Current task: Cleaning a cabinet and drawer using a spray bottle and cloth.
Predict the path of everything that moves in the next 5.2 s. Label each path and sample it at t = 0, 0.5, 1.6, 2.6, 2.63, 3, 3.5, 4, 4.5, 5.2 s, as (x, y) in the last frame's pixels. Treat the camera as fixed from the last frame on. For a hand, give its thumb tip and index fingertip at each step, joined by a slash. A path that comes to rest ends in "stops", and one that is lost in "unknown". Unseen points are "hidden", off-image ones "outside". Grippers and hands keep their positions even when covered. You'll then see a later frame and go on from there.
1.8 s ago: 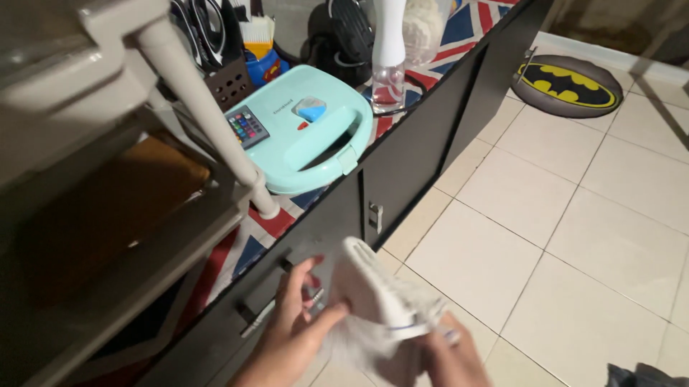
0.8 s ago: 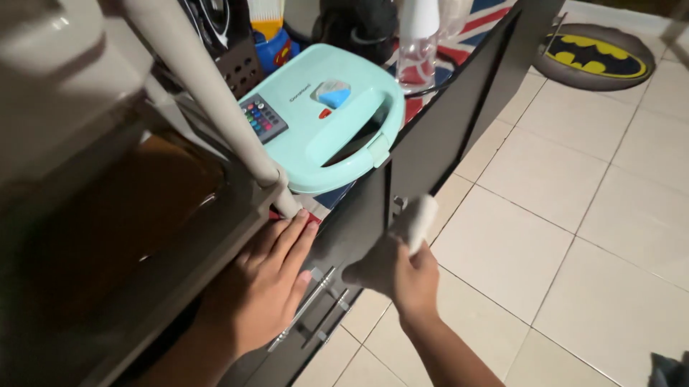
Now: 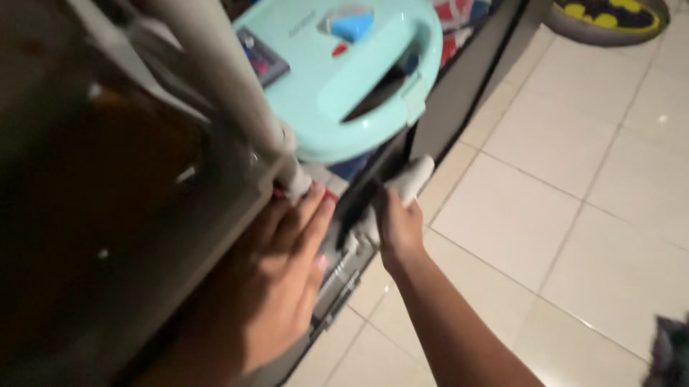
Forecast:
white cleaning cloth: (396, 196) (402, 186) (388, 217) (396, 231) (401, 235) (337, 263) (244, 385) (272, 370) outside (276, 362)
left hand: (323, 264)/(327, 199) (327, 266)/(333, 207) (323, 270)/(338, 213) (311, 264)/(338, 213) (312, 263)/(338, 214) (251, 344)/(280, 284) outside/(197, 351) outside/(195, 363) outside outside
right hand: (386, 187)/(383, 192) (389, 182)/(372, 185) (395, 226)/(388, 212) (396, 241)/(385, 227) (395, 248)/(384, 235) (305, 300)/(310, 284) outside outside/(263, 362) outside outside/(254, 355)

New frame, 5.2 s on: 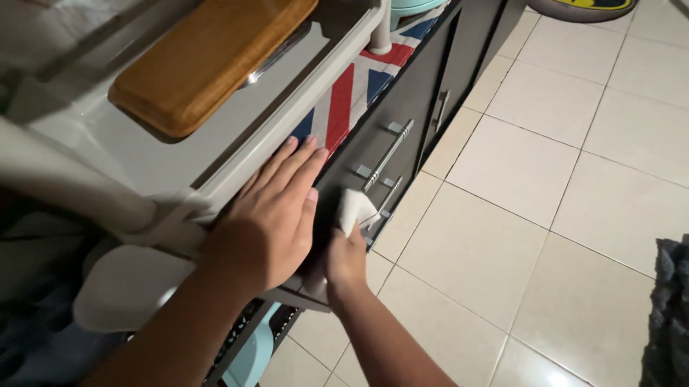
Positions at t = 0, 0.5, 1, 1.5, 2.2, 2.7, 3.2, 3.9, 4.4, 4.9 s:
white cleaning cloth: (350, 218) (358, 226) (354, 228) (336, 226) (320, 277) (332, 262) (354, 235) (390, 175) (414, 90) (399, 116)
left hand: (310, 194)/(317, 149) (308, 220)/(334, 149) (311, 215)/(334, 152) (314, 194)/(336, 154) (309, 198)/(330, 157) (316, 194)/(315, 154) (345, 179)/(358, 130) (379, 114)/(387, 68) (370, 114)/(367, 70) (368, 100)/(366, 72)
right hand: (333, 234)/(328, 219) (339, 233)/(334, 230) (340, 236)/(335, 223) (319, 253)/(329, 226) (318, 302)/(320, 268) (327, 264)/(305, 253) (361, 219)/(352, 220) (395, 155)/(393, 162) (408, 112)/(408, 106) (388, 135)/(383, 123)

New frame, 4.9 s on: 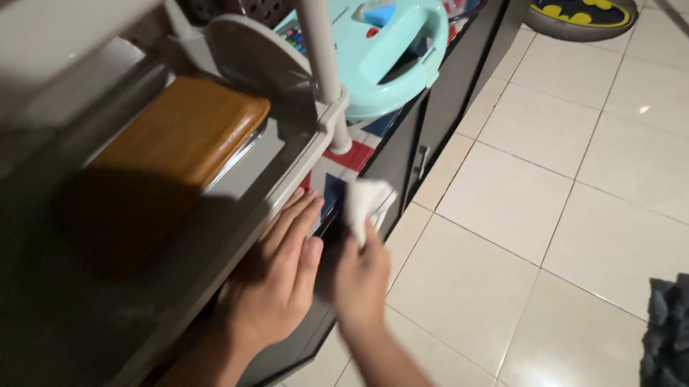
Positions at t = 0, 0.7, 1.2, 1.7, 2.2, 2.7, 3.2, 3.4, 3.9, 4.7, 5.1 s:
white cleaning cloth: (364, 211) (306, 302) (278, 381) outside (295, 374) (349, 292) (376, 238) (381, 225) (412, 156) (411, 166) (404, 180)
left hand: (314, 240)/(316, 199) outside outside outside outside (321, 342)/(324, 296) (364, 210)/(373, 161) (365, 208)/(373, 155) (374, 205)/(376, 148) stops
right hand: (351, 234)/(348, 216) (278, 344)/(275, 312) outside/(271, 379) outside outside/(278, 370) (318, 312)/(309, 303) (392, 212)/(380, 225) (366, 240)/(366, 233) (404, 158)/(390, 171) (404, 162)/(395, 169) (400, 187)/(398, 170)

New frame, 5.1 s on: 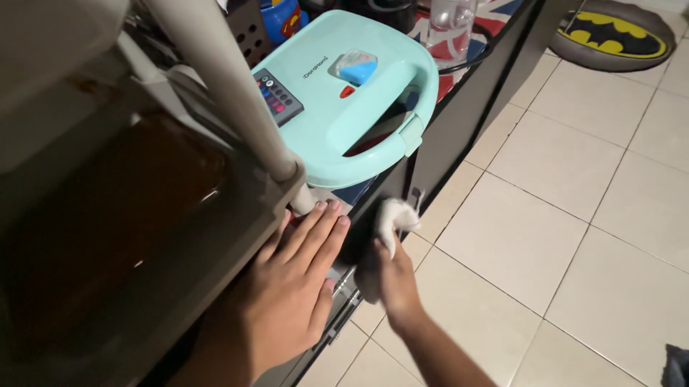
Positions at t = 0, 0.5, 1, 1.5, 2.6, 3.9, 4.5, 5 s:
white cleaning cloth: (388, 231) (354, 272) (361, 270) (360, 270) (332, 334) (299, 346) (323, 308) (284, 381)
left hand: (330, 282)/(341, 218) (342, 282)/(342, 212) (345, 279)/(342, 214) (345, 285)/(343, 221) (236, 379)/(234, 289) (237, 383)/(231, 294) (228, 381)/(233, 296) (226, 372)/(224, 300)
right hand: (381, 240)/(383, 218) (361, 313)/(340, 281) (369, 290)/(357, 253) (367, 306)/(352, 261) outside/(322, 348) (265, 377)/(259, 369) (292, 328)/(293, 310) (281, 386)/(278, 367)

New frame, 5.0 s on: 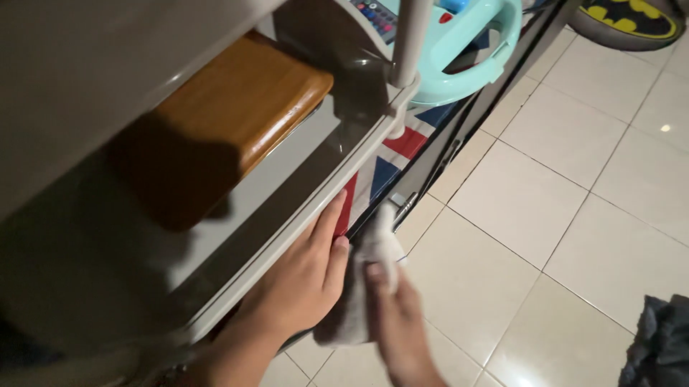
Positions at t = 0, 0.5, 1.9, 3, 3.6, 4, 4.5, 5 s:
white cleaning cloth: (368, 269) (391, 230) (427, 171) (441, 153) (469, 121) (453, 135) (456, 134) (457, 130)
left hand: (345, 241)/(337, 187) (336, 244)/(339, 189) (349, 251)/(351, 201) (353, 251)/(359, 195) (423, 212)/(442, 152) (415, 191)/(434, 132) (419, 193)/(435, 132) (424, 193)/(436, 131)
right hand: (371, 269)/(358, 261) (370, 260)/(380, 242) (412, 179)/(424, 175) (432, 169)/(440, 164) (460, 130)/(463, 120) (451, 128)/(457, 121) (453, 122)/(454, 114) (463, 114)/(461, 108)

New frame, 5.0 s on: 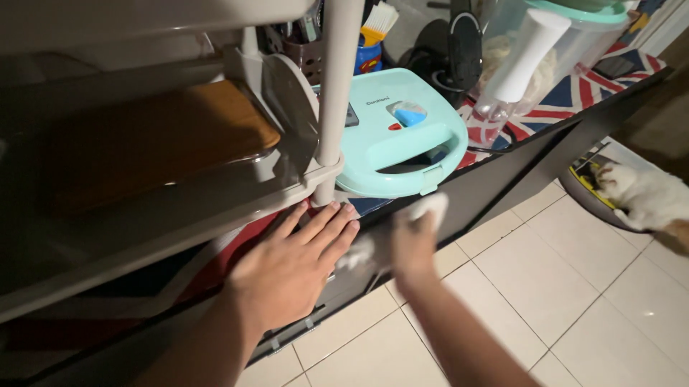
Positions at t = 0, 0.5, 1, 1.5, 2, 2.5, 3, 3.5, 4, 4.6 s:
white cleaning cloth: (398, 228) (376, 248) (387, 248) (399, 246) (406, 241) (420, 229) (420, 223) (400, 234) (383, 249) (394, 232)
right hand: (406, 214)/(409, 209) (365, 261)/(369, 235) (377, 248)/(385, 240) (389, 246)/(396, 237) (397, 238)/(399, 238) (407, 229)/(406, 228) (396, 225)/(401, 213) (385, 238)/(388, 235) (372, 248)/(362, 246) (377, 236)/(367, 239)

